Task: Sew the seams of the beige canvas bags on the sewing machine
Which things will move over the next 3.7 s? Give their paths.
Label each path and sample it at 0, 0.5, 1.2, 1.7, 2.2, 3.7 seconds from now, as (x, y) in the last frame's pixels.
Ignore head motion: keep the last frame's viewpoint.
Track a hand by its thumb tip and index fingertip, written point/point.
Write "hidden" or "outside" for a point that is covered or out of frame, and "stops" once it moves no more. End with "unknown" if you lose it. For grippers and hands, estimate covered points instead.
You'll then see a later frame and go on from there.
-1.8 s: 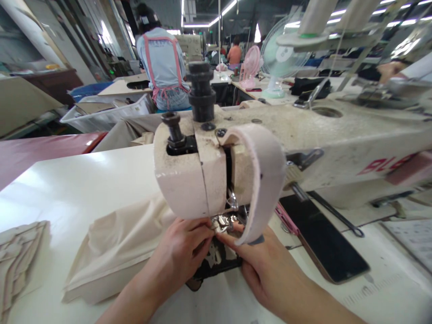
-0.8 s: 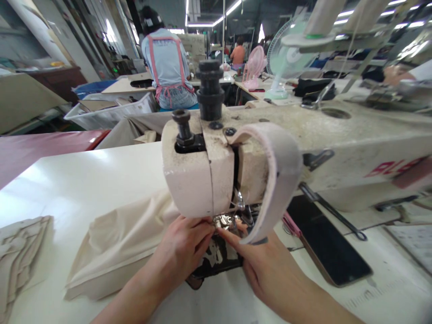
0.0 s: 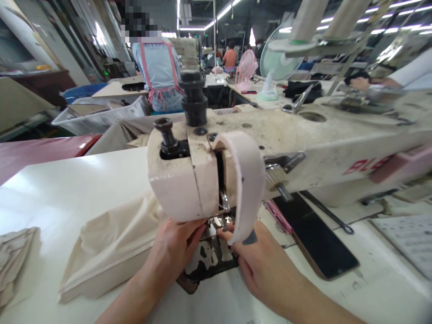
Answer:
beige canvas bag: (118, 247) (117, 242) (116, 243) (93, 291) outside outside
left hand: (201, 224)/(208, 223) (199, 222)/(204, 225) (199, 223)/(203, 226) (182, 222)/(182, 231) outside/(203, 283) outside
right hand: (244, 250)/(218, 236) (243, 250)/(216, 236) (243, 259)/(219, 240) (251, 258)/(222, 243) outside/(197, 290) outside

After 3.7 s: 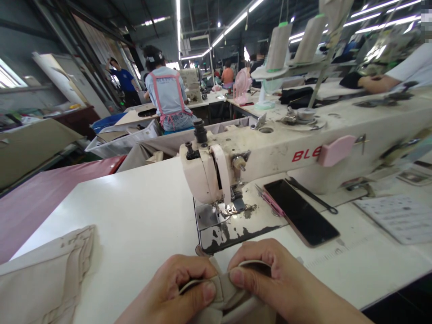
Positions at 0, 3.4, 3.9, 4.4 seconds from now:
beige canvas bag: (226, 297) (206, 304) (204, 318) (202, 311)
right hand: (233, 278)/(232, 292) (221, 311)/(213, 281) (221, 316)/(224, 317) (214, 298)/(216, 304)

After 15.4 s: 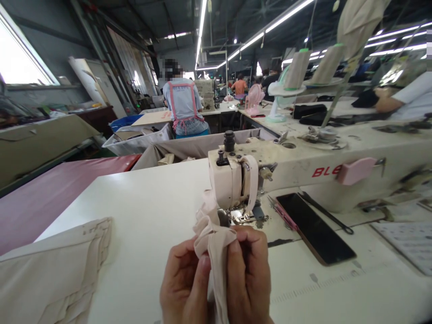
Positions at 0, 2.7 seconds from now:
beige canvas bag: (215, 252) (206, 268)
left hand: (207, 257)/(198, 241) (227, 234)/(224, 236)
right hand: (238, 241)/(232, 241) (241, 280)/(232, 268)

